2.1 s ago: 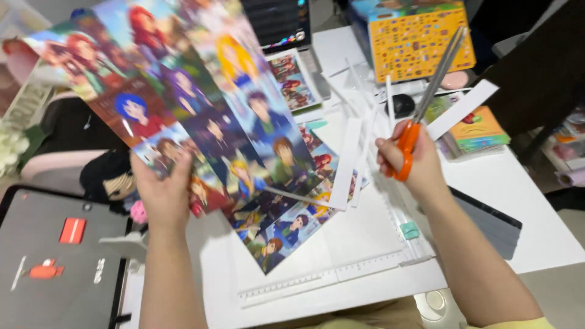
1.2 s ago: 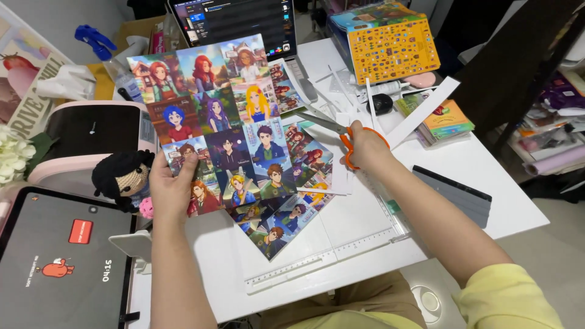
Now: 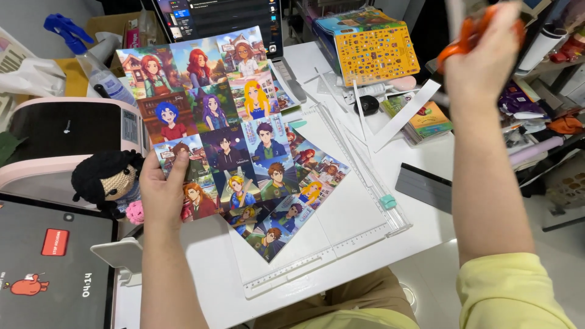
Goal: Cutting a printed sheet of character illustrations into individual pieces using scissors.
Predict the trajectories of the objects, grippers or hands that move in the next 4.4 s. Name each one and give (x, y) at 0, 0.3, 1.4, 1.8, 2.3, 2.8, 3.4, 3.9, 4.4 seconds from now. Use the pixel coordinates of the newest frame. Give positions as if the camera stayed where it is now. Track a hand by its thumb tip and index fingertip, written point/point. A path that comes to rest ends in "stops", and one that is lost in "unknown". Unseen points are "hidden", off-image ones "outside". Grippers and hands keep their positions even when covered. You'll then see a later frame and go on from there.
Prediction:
orange-handled scissors: (468, 38) (380, 76) (315, 123) (351, 85) (343, 101) (335, 107) (282, 94) (277, 92) (368, 29)
trimmed character sheet: (215, 123) (260, 160) (262, 190) (278, 133) (269, 140) (263, 136) (152, 91) (136, 103) (254, 140)
white-bordered character sheet: (283, 94) (283, 94) (283, 94) (283, 94) (283, 94) (283, 94) (283, 94) (250, 87) (319, 10)
L-shaped white paper offcut: (454, 20) (443, 112) (407, 105) stops
left hand: (184, 152)/(179, 142) (239, 179)/(227, 162) (247, 186)/(238, 147) (210, 151)/(142, 121) (215, 154)/(193, 146) (216, 158)/(201, 149) (135, 172)/(79, 191) (116, 187)/(78, 202) (209, 151)/(171, 135)
right hand: (458, 57)/(480, 28) (392, 97)/(389, 77) (306, 155)/(319, 137) (312, 111)/(334, 97) (308, 127)/(324, 103) (303, 134)/(317, 110) (291, 114)/(285, 99) (289, 102)/(286, 91) (352, 24)/(372, 20)

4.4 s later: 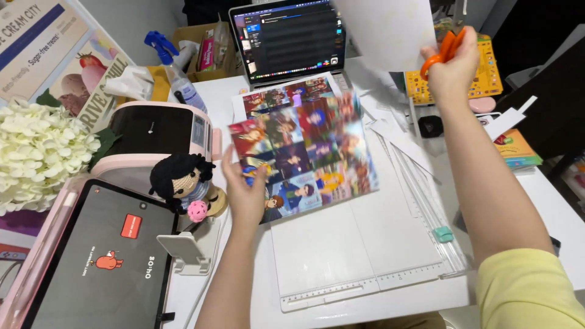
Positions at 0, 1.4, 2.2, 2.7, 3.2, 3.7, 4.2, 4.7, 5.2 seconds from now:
orange-handled scissors: (442, 53) (418, 140) (390, 190) (387, 192) stops
trimmed character sheet: (306, 157) (362, 182) stops
white-bordered character sheet: (388, 32) (356, 136) (298, 115) (305, 116) (303, 122) stops
left hand: (263, 167)/(232, 147) (333, 191)/(328, 182) (328, 165)/(341, 168) (338, 162)/(343, 161) (337, 164)/(337, 152) (337, 164)/(341, 162) (337, 165)/(343, 169) stops
right hand: (424, 46)/(449, 43) (387, 165)/(393, 149) (379, 223)/(371, 198) (380, 220)/(368, 207) (381, 219)/(367, 207) (381, 220)/(366, 206) (381, 219)/(371, 208) (378, 220)/(375, 210) (376, 220)/(375, 211)

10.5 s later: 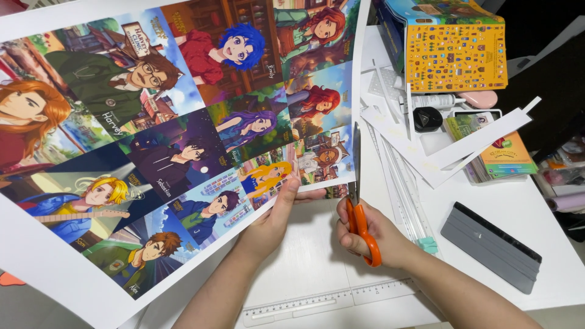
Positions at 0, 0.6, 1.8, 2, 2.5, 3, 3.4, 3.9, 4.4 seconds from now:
orange-handled scissors: (355, 203) (356, 202) (353, 198) (357, 189) (356, 195) (355, 211) (357, 226) (356, 224) (354, 221)
white-bordered character sheet: (187, 149) (188, 150) (188, 140) (192, 138) (198, 142) (207, 141) (214, 145) (213, 142) (210, 140)
left hand: (297, 178)/(312, 176) (300, 182)/(320, 183) (301, 186)/(319, 184) (303, 182)/(323, 183) (295, 185)/(308, 172) (295, 193)/(314, 190) (298, 201)/(316, 196) (300, 200)/(315, 199) (300, 197)/(317, 209)
right hand: (341, 240)/(345, 225) (334, 238)/(342, 221) (331, 233)/(341, 222) (333, 223)/(344, 212) (332, 224)/(343, 218) (328, 238)/(342, 233) (327, 250)/(343, 247) (326, 246)/(344, 244) (324, 242)/(341, 240)

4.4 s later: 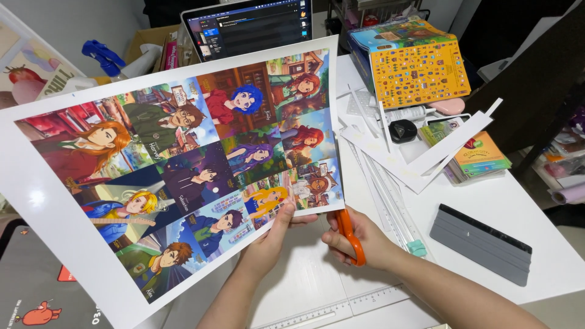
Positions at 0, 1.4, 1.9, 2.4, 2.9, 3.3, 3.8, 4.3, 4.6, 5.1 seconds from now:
orange-handled scissors: (344, 210) (345, 209) (337, 204) (342, 200) (342, 200) (342, 202) (347, 199) (347, 198) (351, 201) (352, 203)
white-bordered character sheet: (199, 175) (202, 180) (194, 173) (198, 175) (198, 175) (201, 174) (204, 172) (204, 174) (213, 172) (214, 173)
left hand: (292, 203)/(309, 209) (292, 209)/(296, 190) (288, 204)/(298, 195) (288, 205)/(313, 218) (285, 203)/(314, 222) (288, 204)/(310, 212) (290, 203)/(310, 212) (292, 203)/(308, 206) (297, 203)/(312, 206) (296, 203)/(322, 225)
right hand: (323, 236)/(337, 230) (320, 227)/(314, 208) (314, 220)/(305, 199) (315, 210)/(309, 186) (317, 209)/(307, 185) (315, 208)/(306, 184) (318, 202)/(312, 178) (317, 208)/(309, 171) (320, 210)/(313, 176) (322, 211)/(315, 173)

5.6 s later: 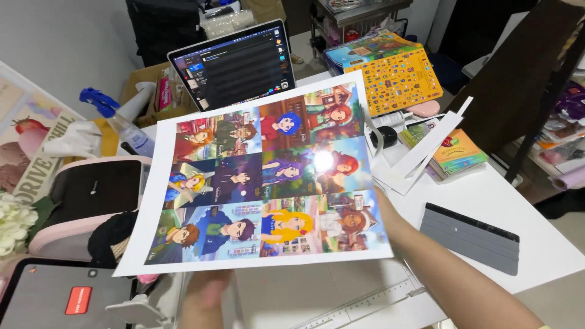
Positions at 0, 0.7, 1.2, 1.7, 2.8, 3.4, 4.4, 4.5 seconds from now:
orange-handled scissors: (368, 146) (372, 175) (366, 183) (365, 182) (362, 180) (374, 202) (379, 211) (379, 211)
white-bordered character sheet: (256, 178) (256, 190) (238, 179) (244, 190) (252, 191) (257, 197) (260, 203) (260, 202)
left hand: (269, 268)/(269, 215) (185, 238)/(192, 207) (198, 216)/(191, 210) (199, 220)/(193, 213) (202, 221)/(204, 220) (207, 226)/(205, 218) (209, 229)/(200, 212) (209, 228)/(205, 217)
right hand: (344, 197)/(326, 191) (356, 214)/(353, 191) (366, 212)/(362, 213) (360, 213)/(360, 205) (364, 213)/(359, 205) (347, 221)/(337, 181) stops

